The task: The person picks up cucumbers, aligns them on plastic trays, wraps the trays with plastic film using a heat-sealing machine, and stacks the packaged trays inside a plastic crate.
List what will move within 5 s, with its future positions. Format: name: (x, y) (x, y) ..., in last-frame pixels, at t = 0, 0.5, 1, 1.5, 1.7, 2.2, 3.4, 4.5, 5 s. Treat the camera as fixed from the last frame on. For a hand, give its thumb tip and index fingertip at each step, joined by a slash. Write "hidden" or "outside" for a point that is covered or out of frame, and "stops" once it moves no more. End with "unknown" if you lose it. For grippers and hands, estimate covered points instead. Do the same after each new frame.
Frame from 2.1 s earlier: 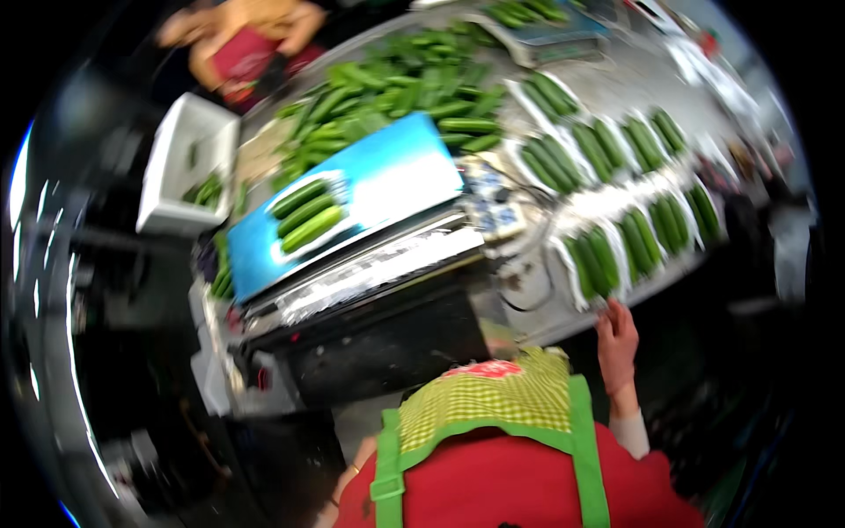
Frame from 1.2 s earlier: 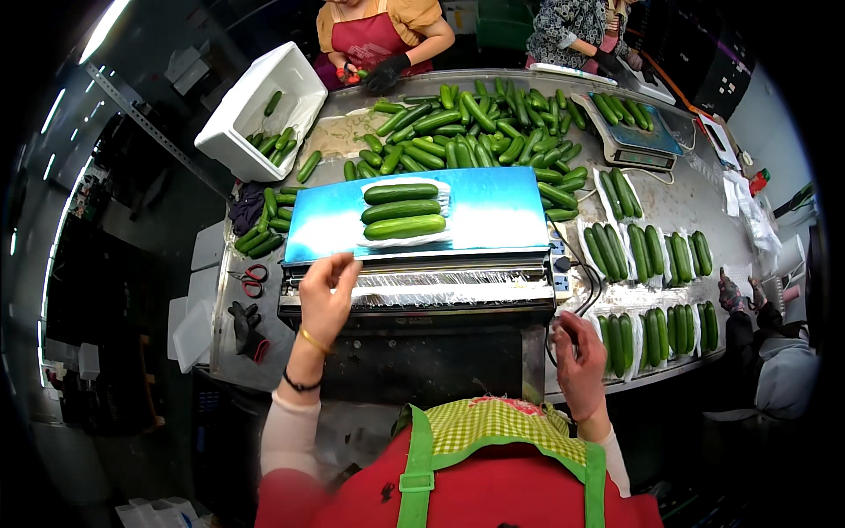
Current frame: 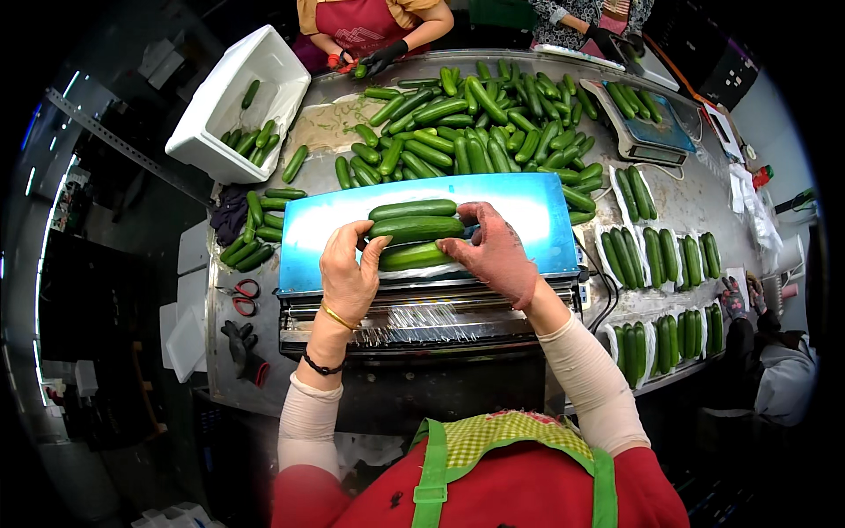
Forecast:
dark green cucumber: (415, 230) (451, 320) (466, 362) (477, 371) (488, 371) (490, 378) (475, 359) (427, 205) (438, 207)
left hand: (384, 239)/(370, 229) (396, 350)/(384, 335) (420, 398)/(406, 381) (437, 404)/(416, 388) (448, 407)/(423, 394) (457, 410)/(451, 373) (449, 379)/(436, 340) (378, 206)/(383, 200) (370, 209)/(367, 188)
right hand: (443, 242)/(462, 214) (446, 344)/(485, 267) (475, 363)/(489, 325) (541, 335)/(504, 328) (491, 375)/(512, 321) (548, 358)/(516, 330) (533, 335)/(509, 323) (485, 234)/(476, 214) (585, 189)/(586, 170)

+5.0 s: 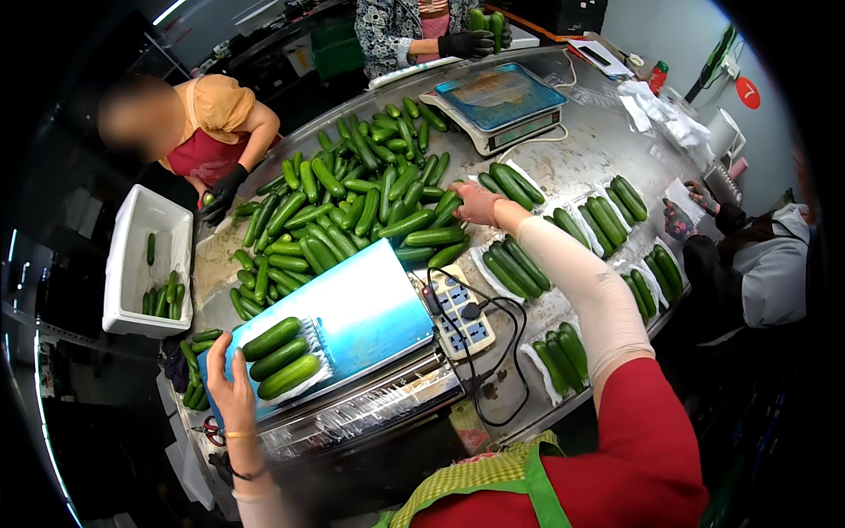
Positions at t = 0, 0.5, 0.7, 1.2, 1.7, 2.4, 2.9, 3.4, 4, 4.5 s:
light green cucumber: (289, 376) (289, 376) (289, 376) (289, 376) (289, 376) (295, 375) (291, 381) (289, 379) (274, 394) (215, 263)
dark green cucumber: (272, 338) (272, 338) (272, 338) (272, 338) (269, 341) (266, 344) (258, 354) hidden hidden (504, 104)
slim dark green cucumber: (280, 358) (280, 358) (280, 358) (280, 358) (280, 358) hidden hidden (281, 363) (259, 384) (234, 316)
long green cucumber: (448, 209) (458, 201) (476, 181) (475, 114) (268, 348) (279, 362) (270, 372) (445, 102) (484, 98) (511, 96)
left hand: (239, 354)/(231, 337) outside/(302, 527) outside outside (230, 382)/(240, 378) (299, 382)/(253, 370) (291, 390)/(249, 369) (293, 403)/(266, 363) (279, 415)/(253, 384) (220, 285)/(205, 272)
right hand: (454, 212)/(450, 191) (460, 205)/(466, 190) (490, 157)/(496, 184) (486, 110)/(483, 131) (306, 352)/(297, 327) (319, 366)/(282, 326) (297, 358)/(281, 344) (455, 124)/(468, 106) (514, 99)/(525, 89) (550, 154)/(567, 146)

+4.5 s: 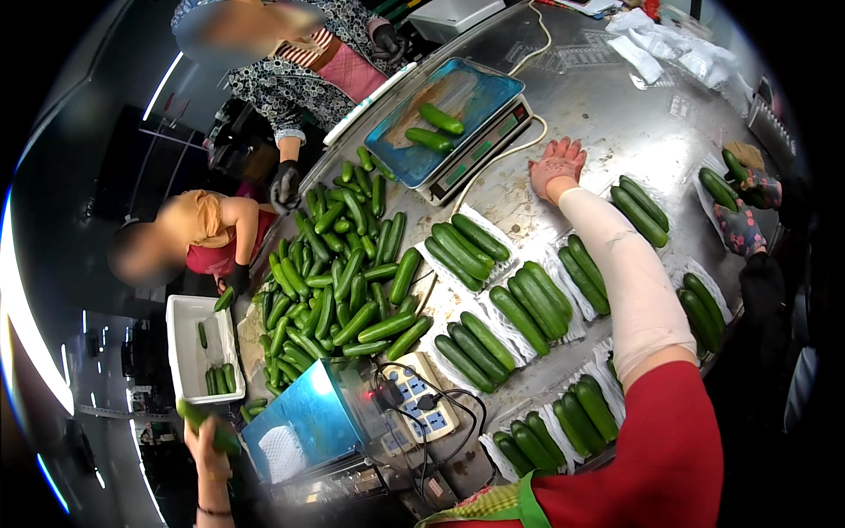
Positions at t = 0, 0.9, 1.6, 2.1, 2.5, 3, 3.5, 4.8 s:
light green cucumber: (198, 418) (418, 152) stops
slim dark green cucumber: (224, 438) (407, 167) stops
left hand: (211, 423)/(204, 411) (417, 136)/(399, 152) (355, 191)/(324, 207) (342, 206)/(336, 210) (313, 243)/(305, 243) (313, 278)/(309, 281) (328, 250)/(323, 248) (336, 192)/(340, 196)

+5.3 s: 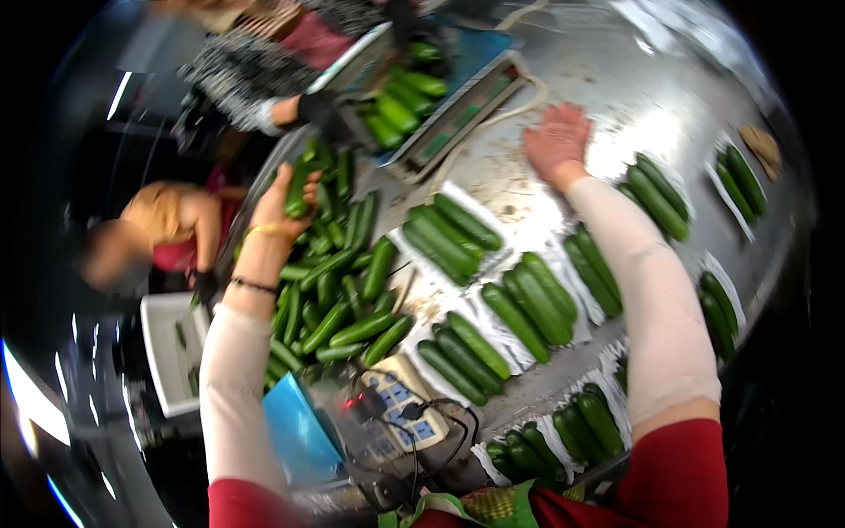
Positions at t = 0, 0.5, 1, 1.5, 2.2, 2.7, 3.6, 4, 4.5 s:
light green cucumber: (396, 112) (396, 112) (396, 112) (396, 112) (339, 207) (335, 225) (256, 473) (273, 452) (279, 464)
dark green cucumber: (411, 96) hidden hidden hidden hidden hidden (267, 483) (242, 456) (251, 442)
slim dark green cucumber: (383, 129) (383, 129) (383, 129) (383, 129) (375, 205) (361, 216) (243, 447) (285, 436) (275, 446)
long green cucumber: (422, 82) (422, 82) (422, 82) (422, 82) (335, 191) (329, 219) (257, 473) (236, 446) (239, 429)
left hand: (283, 165)/(308, 170) (271, 267)/(252, 258) (276, 215)/(287, 219) (260, 170)/(290, 186) (305, 192)/(354, 180) (322, 219)/(356, 204) (269, 490)/(258, 463) (288, 464)/(267, 440) (278, 470)/(252, 446)
right hand: (530, 126)/(554, 107) (536, 128)/(558, 111) (520, 93)/(526, 95) (403, 58)/(423, 98) (329, 188)/(332, 180) (303, 267)/(308, 228) (278, 514)/(259, 481) (256, 478)/(240, 456) (258, 455)/(241, 433)

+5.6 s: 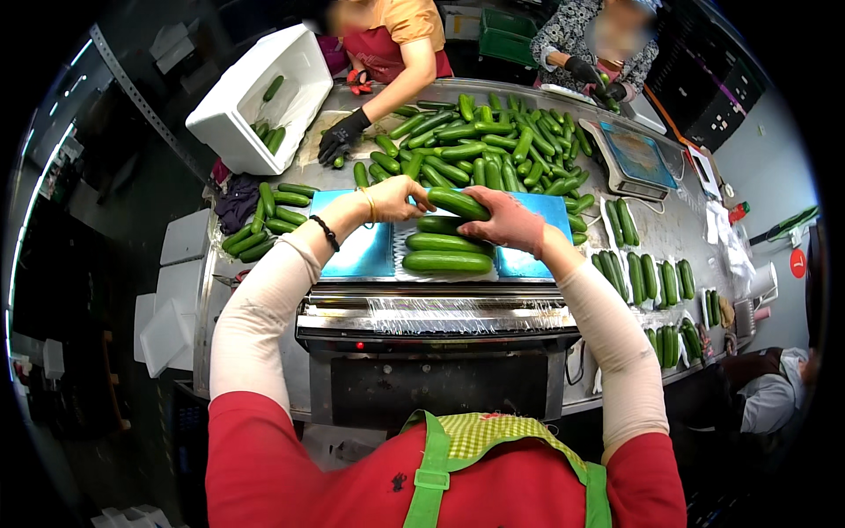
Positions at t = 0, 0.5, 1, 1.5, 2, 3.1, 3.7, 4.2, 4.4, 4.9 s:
long green cucumber: (458, 203) (469, 208) (466, 214) (464, 210) (471, 205) (475, 200) (470, 202) (451, 230) (450, 229) (478, 230)
left hand: (420, 218)/(429, 209) (407, 216)/(406, 210) (409, 205)/(411, 198) (427, 199)/(423, 197) (414, 217)/(407, 218) (407, 231)/(410, 220) (411, 222)/(400, 224) (396, 213)/(396, 207) (408, 215)/(409, 196) (337, 278)/(334, 277)
right hand: (464, 231)/(459, 200) (473, 233)/(472, 200) (472, 233)/(465, 200) (466, 225)/(475, 204) (468, 218)/(477, 205) (473, 208)/(476, 215) (474, 213)/(476, 191) (471, 252)/(477, 206) (490, 233)/(492, 205) (550, 291)/(545, 273)

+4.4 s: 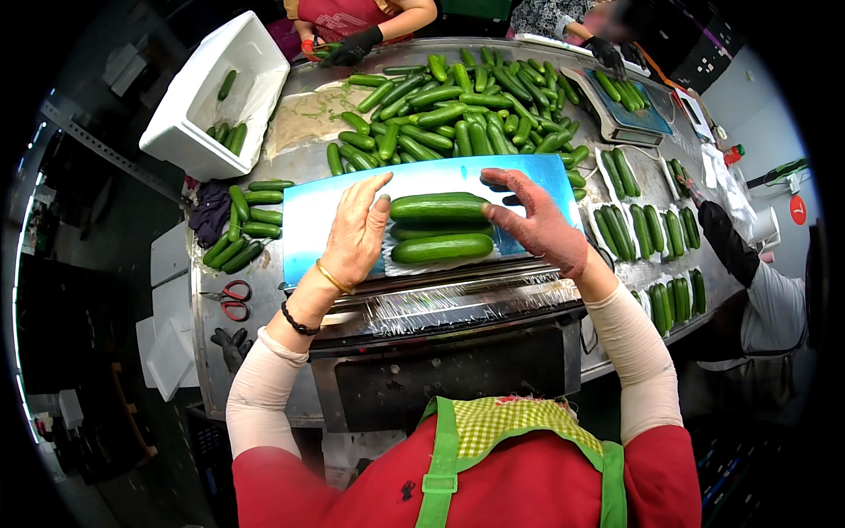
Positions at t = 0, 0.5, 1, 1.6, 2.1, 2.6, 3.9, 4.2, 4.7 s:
light green cucumber: (442, 248) (442, 248) (442, 248) (442, 248) (442, 248) (442, 248) (466, 235) (464, 237) (548, 389)
slim dark green cucumber: (440, 231) (440, 231) (440, 231) (440, 231) (440, 231) (440, 231) (462, 219) (458, 220) hidden
long green cucumber: (440, 209) (472, 205) (472, 205) (472, 205) (472, 205) (472, 205) (463, 194) (466, 194) hidden
white tray with foam netting: (440, 234) (440, 234) (440, 234) (440, 234) (440, 234) (440, 234) (467, 211) (466, 210) (562, 344)
clear plastic wrap film: (449, 305) (449, 305) (449, 305) (475, 305) (460, 300) (489, 290) (466, 252) (464, 253) (532, 369)
left hand: (390, 202)/(387, 178) (324, 283)/(319, 284) (347, 237)/(347, 225) (401, 226)/(391, 207) (362, 313)/(369, 295) (298, 277)/(308, 276) (416, 197)/(416, 208) (415, 198)/(412, 203) (530, 325)/(505, 278)
right hand: (486, 209)/(484, 175) (559, 264)/(553, 246) (569, 249)/(566, 233) (570, 277)/(559, 264) (557, 264)/(549, 258) (645, 301)/(643, 288) (513, 212)/(512, 187) (510, 202)/(512, 176) (610, 320)/(596, 312)

